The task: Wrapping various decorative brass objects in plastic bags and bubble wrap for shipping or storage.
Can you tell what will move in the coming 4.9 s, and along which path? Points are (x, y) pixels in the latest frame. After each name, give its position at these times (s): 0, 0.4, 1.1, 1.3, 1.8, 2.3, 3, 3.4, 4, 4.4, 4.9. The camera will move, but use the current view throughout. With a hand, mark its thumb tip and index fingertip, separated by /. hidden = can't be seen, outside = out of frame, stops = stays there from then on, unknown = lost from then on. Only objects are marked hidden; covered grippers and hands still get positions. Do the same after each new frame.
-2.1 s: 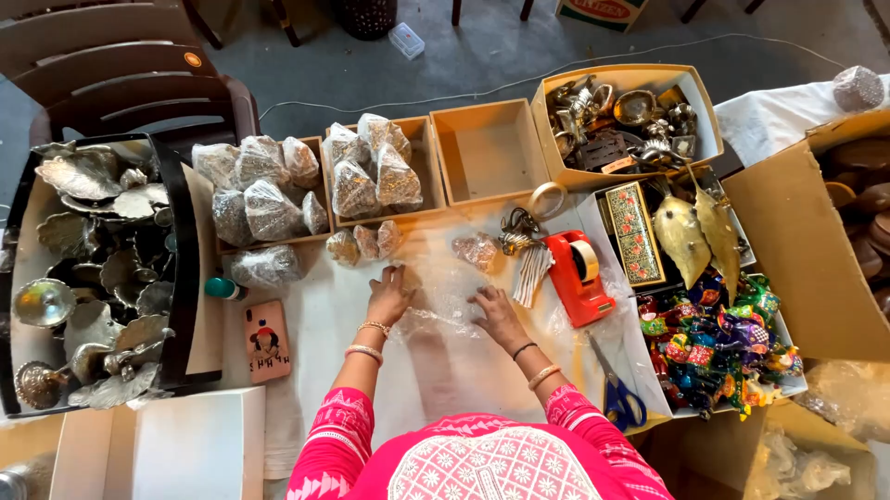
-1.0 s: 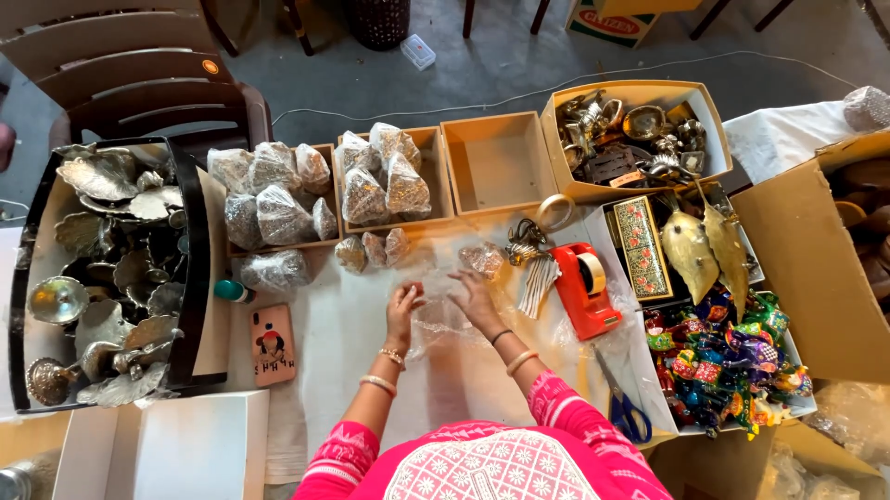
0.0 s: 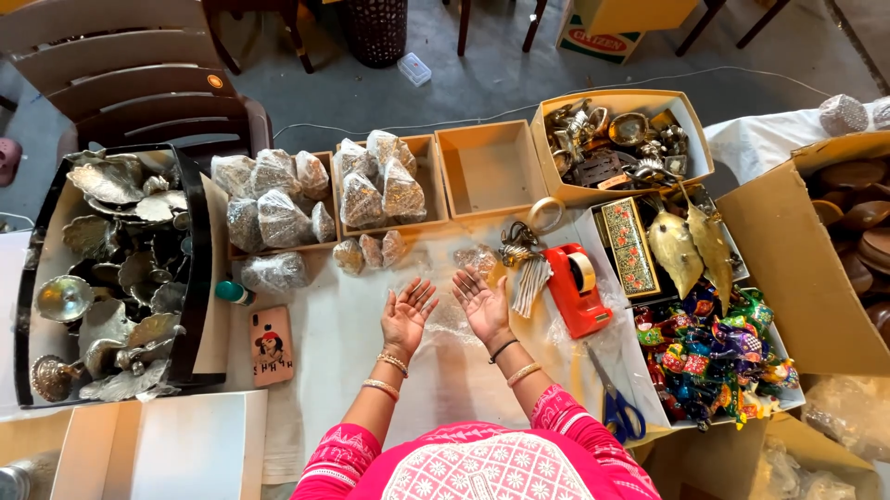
left hand: (390, 289)/(419, 278) (389, 289)/(418, 278) (389, 295)/(418, 285) (391, 298)/(419, 288) (391, 298)/(419, 288) (394, 297)/(418, 287) (393, 299)/(417, 289) (392, 298)/(420, 288) (394, 301)/(420, 291) (394, 302)/(419, 293) (394, 305)/(413, 298)
right hand: (505, 273)/(467, 266) (506, 273)/(467, 266) (508, 279)/(472, 273) (506, 282)/(473, 275) (504, 282)/(471, 276) (504, 283)/(471, 278) (503, 283)/(472, 278) (502, 284)/(473, 277) (502, 285)/(473, 279) (499, 287)/(470, 281) (492, 292)/(468, 291)

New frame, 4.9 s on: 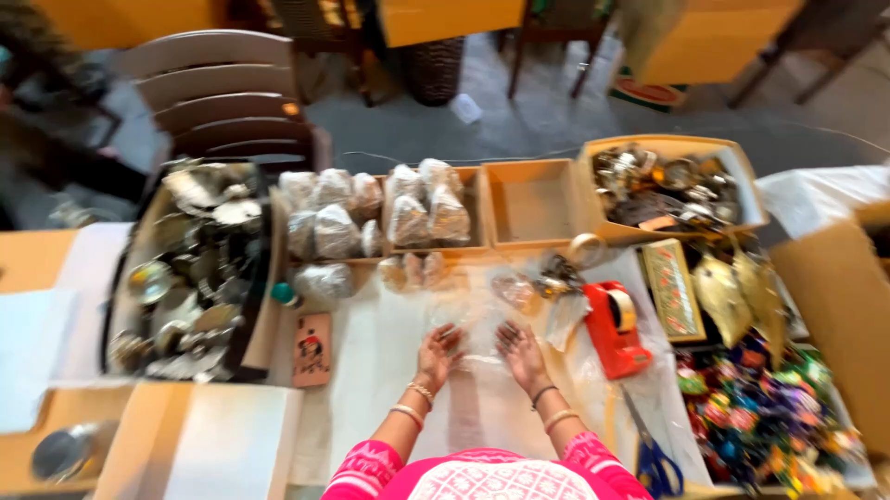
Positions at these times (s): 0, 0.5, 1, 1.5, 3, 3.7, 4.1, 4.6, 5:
clear bubble wrap sheet: (476, 326) (476, 326) (476, 326) (476, 326) (476, 326) (476, 326) (476, 326) (476, 326) (458, 321)
small bubble-wrapped coppery ornament: (512, 289) (512, 289) (512, 289) (512, 289) (512, 289) (512, 289) (512, 289) (511, 285) (484, 260)
left hand: (433, 327)/(451, 322) (460, 376)/(453, 358) (443, 376)/(451, 368) (436, 381)/(448, 373) (432, 395)/(436, 377) (429, 393)/(434, 374) (427, 395)/(432, 374) stops
right hand: (530, 323)/(506, 320) (495, 363)/(494, 346) (511, 390)/(509, 364) (515, 394)/(512, 368) (525, 389)/(528, 368) (528, 388)/(527, 367) (530, 352)/(535, 334) (510, 301)/(518, 266) (470, 281)/(488, 240)

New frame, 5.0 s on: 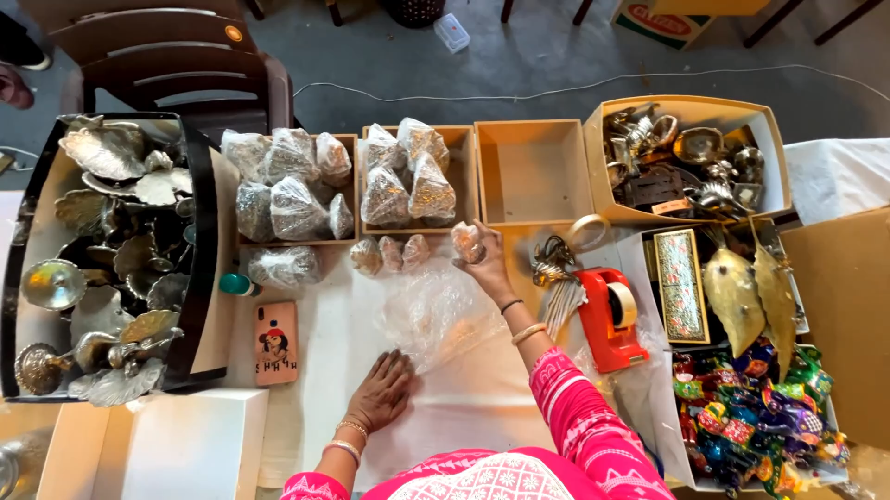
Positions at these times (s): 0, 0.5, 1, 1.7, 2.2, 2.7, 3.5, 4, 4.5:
clear bubble wrap sheet: (438, 317) (428, 320) (437, 354) (434, 351) (437, 351) (440, 333) (468, 329) (475, 328) (482, 328)
small bubble-wrapped coppery ornament: (467, 243) (479, 259) (466, 250) (448, 247) stops
left hand: (406, 394)/(409, 371) (404, 397)/(404, 372) (404, 401)/(398, 393) (405, 397)/(399, 389) (406, 394)/(401, 386) (411, 372)/(411, 363) (435, 338)/(426, 316) (461, 369)/(454, 324) (474, 355)/(474, 331)
right hand: (451, 266)/(473, 220) (480, 270)/(485, 239) (450, 259)/(473, 231) (431, 265)/(465, 229) (431, 261)/(456, 236) (477, 317)/(480, 303) (490, 355)/(496, 316) (534, 284)/(550, 252) (540, 277)/(550, 263)

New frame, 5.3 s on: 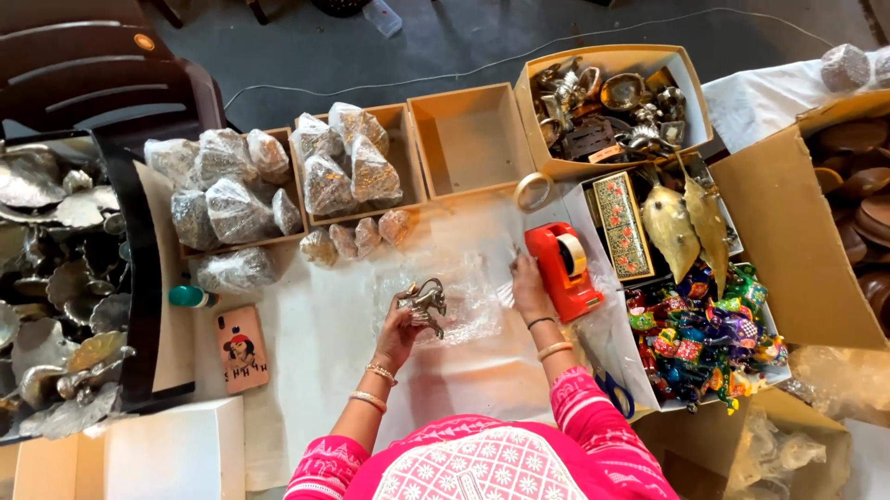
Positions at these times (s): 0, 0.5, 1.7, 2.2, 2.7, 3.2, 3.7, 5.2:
clear bubble wrap sheet: (439, 300) (439, 300) (439, 300) (439, 300) (439, 300) (439, 300) (420, 299) (405, 302)
small brass figurine: (424, 303) (435, 304) (430, 320) (420, 332) (416, 306) (431, 306) (444, 296) (421, 290)
striped white cloth: (517, 267) (409, 292) (433, 306) (432, 321) (516, 264) (498, 265) stops
left hand: (408, 311)/(412, 289) (397, 299)/(417, 287) (414, 296)/(419, 296) (409, 313)/(414, 315) (388, 298)/(399, 295) (399, 297)/(403, 302) (416, 333)/(412, 311) (375, 305)/(347, 292)
right hand: (512, 267)/(509, 263) (409, 320)/(402, 295) (446, 286)/(431, 286) (439, 325)/(427, 328) (506, 283)/(522, 257) (437, 306)/(445, 285) (463, 287)/(463, 288) (422, 305)/(432, 271)

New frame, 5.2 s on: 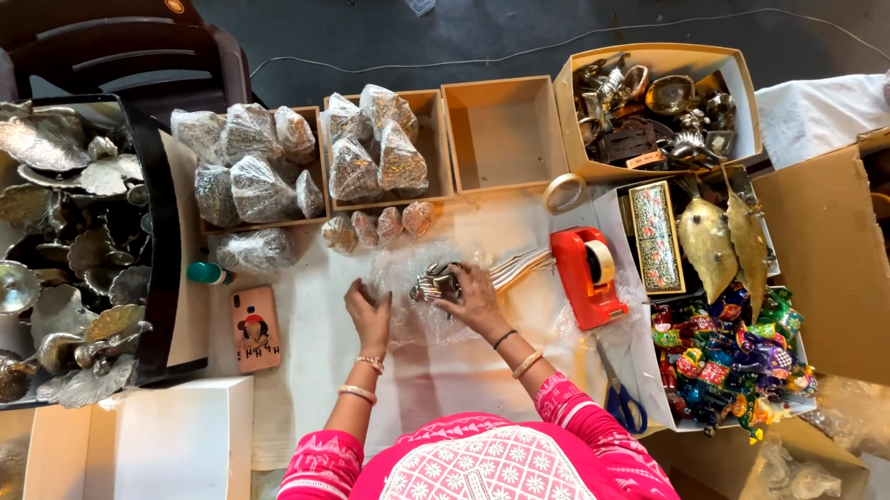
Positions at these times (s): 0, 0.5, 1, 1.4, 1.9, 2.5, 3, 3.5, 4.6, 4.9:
clear bubble wrap sheet: (421, 296) (439, 287) (440, 294) (443, 288) (439, 295) (454, 291) (452, 295) (449, 290) (460, 294) (456, 298)
left hand: (389, 294)/(362, 279) (409, 274)/(409, 273) (454, 305)/(446, 287) (454, 330)/(451, 309) (420, 281)/(409, 268) (440, 272)/(443, 268) (438, 274)/(439, 260) (427, 268)/(433, 259) (440, 272)/(438, 268) (444, 270)/(438, 269)
right hand: (437, 299)/(450, 266) (438, 306)/(444, 267) (457, 295)/(447, 266) (442, 287)/(438, 275) (444, 293)/(441, 276) (451, 283)/(446, 270) (450, 281)/(449, 260) (444, 284)/(443, 268) (476, 258)/(476, 246) (456, 274)/(452, 266)

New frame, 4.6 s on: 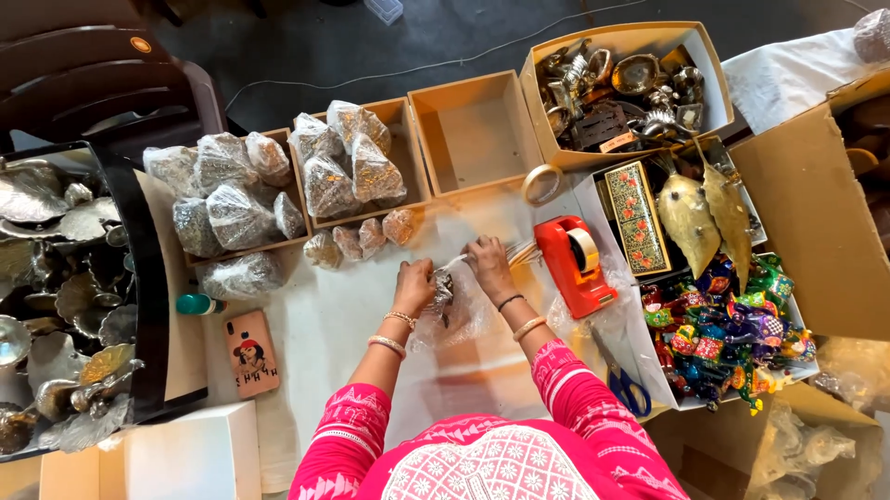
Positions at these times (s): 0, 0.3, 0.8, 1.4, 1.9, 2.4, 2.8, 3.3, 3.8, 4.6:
clear bubble wrap sheet: (451, 299) (447, 303) (448, 299) (449, 300) (449, 301) (453, 302) (447, 293) (425, 299) (423, 304) (446, 297)
left hand: (431, 277)/(428, 274) (435, 275)/(428, 276) (433, 278)/(433, 274) (433, 286)/(438, 275) (430, 284)/(434, 273) (435, 285)/(436, 280) (444, 301)/(438, 277) (419, 312)/(411, 284) (419, 354)/(423, 337) (434, 294)/(435, 283)
right hand: (464, 261)/(463, 249) (445, 279)/(440, 271) (441, 274)/(438, 257) (445, 273)/(446, 265) (453, 283)/(439, 277) (465, 292)/(459, 276) (456, 302)/(462, 300) (434, 306)/(431, 299) (434, 315)/(426, 306) (454, 321)/(462, 301)

